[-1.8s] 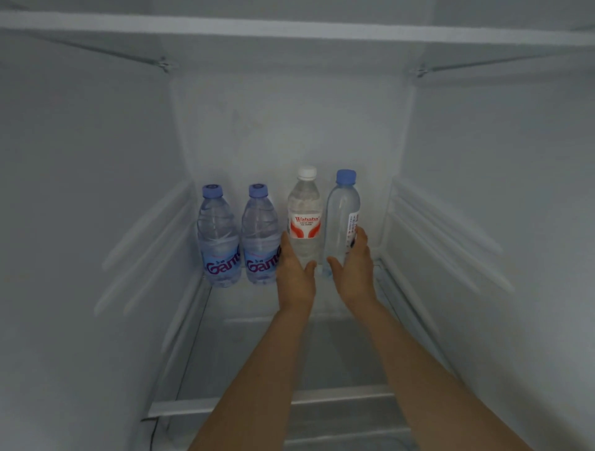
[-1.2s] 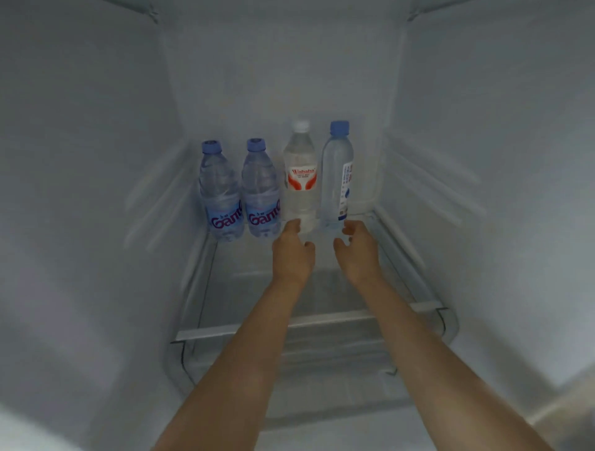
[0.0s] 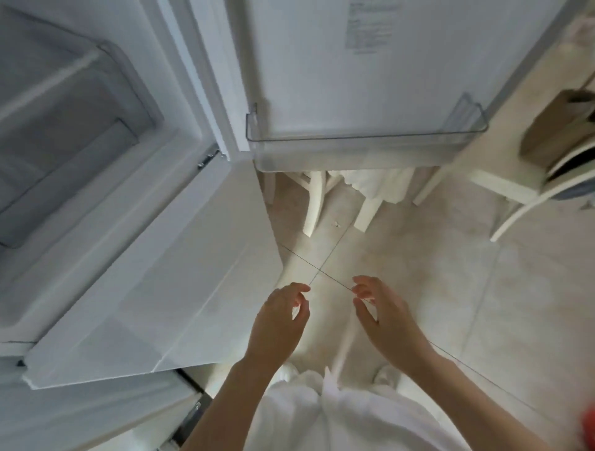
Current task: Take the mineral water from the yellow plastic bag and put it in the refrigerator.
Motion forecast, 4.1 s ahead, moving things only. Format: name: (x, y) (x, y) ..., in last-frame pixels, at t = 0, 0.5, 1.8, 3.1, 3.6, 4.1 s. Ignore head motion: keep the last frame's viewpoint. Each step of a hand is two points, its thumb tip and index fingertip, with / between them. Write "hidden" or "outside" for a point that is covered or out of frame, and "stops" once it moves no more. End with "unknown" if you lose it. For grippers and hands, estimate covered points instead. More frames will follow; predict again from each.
left hand: (304, 301)/(311, 289) (486, 309)/(491, 301) (512, 127)/(513, 122) (405, 39)/(397, 39) (378, 53)/(363, 47) (375, 62)/(363, 48)
right hand: (356, 301)/(354, 281) (548, 326)/(541, 311) (573, 110)/(564, 105) (436, 29)/(432, 37) (402, 40)/(415, 44) (398, 45)/(409, 46)

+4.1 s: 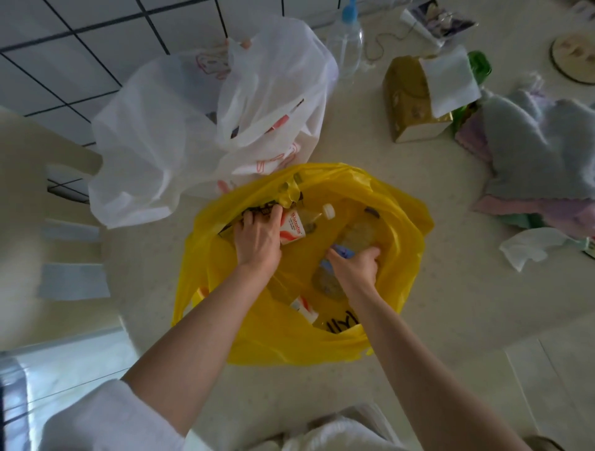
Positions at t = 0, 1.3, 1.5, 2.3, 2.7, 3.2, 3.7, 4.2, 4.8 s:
clear water bottle with white cap and red-white label: (284, 228) (247, 450) outside outside outside outside outside outside outside
blue-tinted water bottle with colourful label: (346, 254) outside outside outside outside outside outside outside outside
left hand: (278, 245)/(274, 209) (279, 445)/(258, 394) outside outside outside outside outside outside outside
right hand: (328, 247)/(367, 247) outside/(346, 405) outside outside outside outside outside outside outside

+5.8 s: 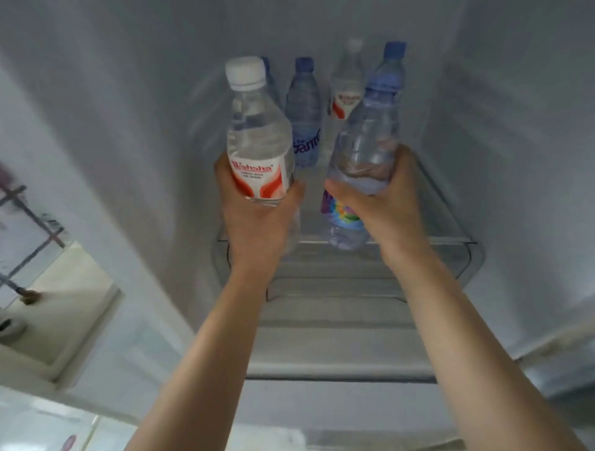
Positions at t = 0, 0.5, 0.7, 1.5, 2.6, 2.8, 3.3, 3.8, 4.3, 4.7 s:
clear water bottle with white cap and red-white label: (261, 163) (269, 146) (270, 148) (260, 119) (247, 116) (247, 116) hidden hidden hidden hidden
blue-tinted water bottle with colourful label: (363, 166) (342, 154) (341, 157) (302, 128) (293, 130) (293, 130) hidden hidden hidden hidden
left hand: (301, 183)/(247, 154) (303, 166)/(258, 135) (298, 187)/(270, 154) (284, 158)/(243, 132) (299, 256)/(305, 222) (314, 351)/(328, 330) outside unknown
right hand: (329, 184)/(369, 154) (320, 181)/(355, 146) (316, 198)/(352, 161) (294, 169)/(316, 136) (333, 250)/(342, 227) (360, 354)/(373, 328) outside unknown

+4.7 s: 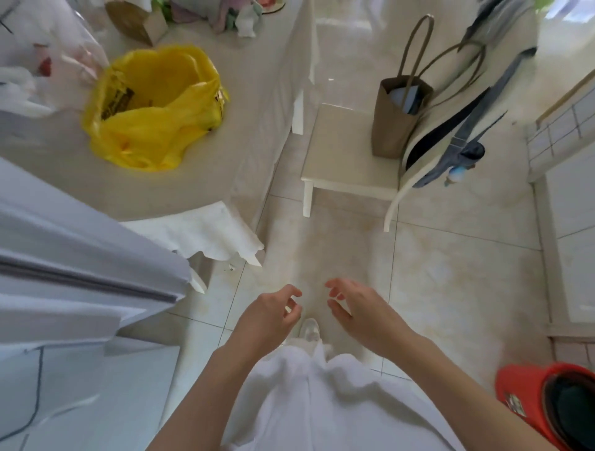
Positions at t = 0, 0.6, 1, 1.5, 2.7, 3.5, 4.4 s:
clear water bottle with white cap and red-white label: hidden hidden hidden hidden (175, 116) (175, 116) (182, 127)
yellow plastic bag: (156, 107) (156, 107) (156, 107) (156, 107) (171, 109) (176, 114) (177, 120)
left hand: (298, 303)/(301, 295) (271, 172)/(271, 168) (238, 126)/(230, 121) (180, 109)/(163, 99) (172, 164)/(163, 161) (183, 161)/(179, 159) (158, 134)/(119, 148)
right hand: (329, 296)/(324, 281) (309, 171)/(301, 168) (280, 97)/(270, 97) (207, 81)/(198, 77) (226, 116)/(222, 115) (246, 115)/(236, 106) (198, 111)/(192, 122)

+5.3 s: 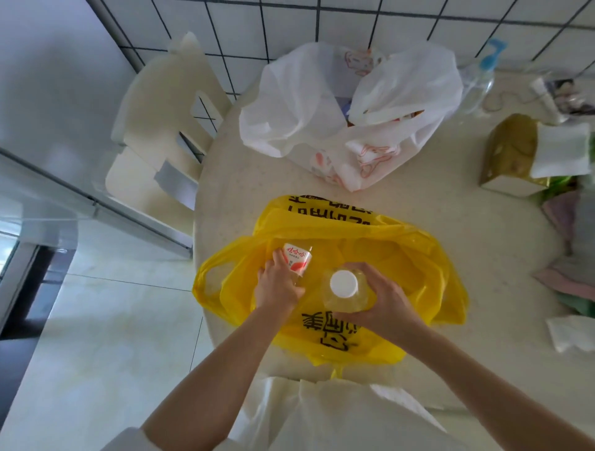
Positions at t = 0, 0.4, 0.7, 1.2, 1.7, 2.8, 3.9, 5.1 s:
clear water bottle with white cap and red-white label: (292, 265) (296, 298) (263, 343) outside outside outside outside outside
clear water bottle with white cap and red-white label: (346, 288) (355, 319) (341, 362) outside outside outside outside outside
left hand: (306, 286)/(278, 249) (314, 319)/(294, 272) (279, 367)/(279, 321) outside/(238, 438) outside outside outside outside
right hand: (330, 317)/(341, 268) (343, 330)/(350, 288) (347, 342)/(343, 321) outside/(317, 436) outside outside outside outside

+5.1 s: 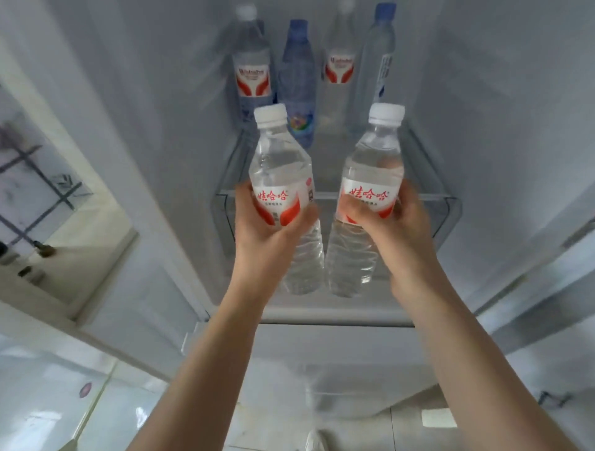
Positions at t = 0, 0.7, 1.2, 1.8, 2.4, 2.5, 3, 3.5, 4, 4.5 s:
clear water bottle with white cap and red-white label: (285, 200) (317, 87) (316, 90) (338, 82) (343, 76) (342, 76) (341, 68) (341, 68) hidden hidden
clear water bottle with white cap and red-white label: (366, 200) (374, 82) (372, 90) (379, 83) (379, 74) (379, 75) (377, 69) (377, 69) hidden hidden
left hand: (315, 210)/(280, 186) (347, 115)/(308, 73) (339, 148)/(305, 96) (348, 148)/(316, 104) (352, 148)/(315, 107) (351, 145)/(313, 101) (345, 139)/(324, 100) (317, 266)/(322, 253) outside outside
right hand: (340, 203)/(366, 179) (351, 102)/(389, 67) (354, 115)/(384, 80) (350, 137)/(389, 95) (355, 124)/(384, 85) (353, 125)/(383, 88) (358, 108)/(372, 95) (353, 258)/(365, 240) outside outside

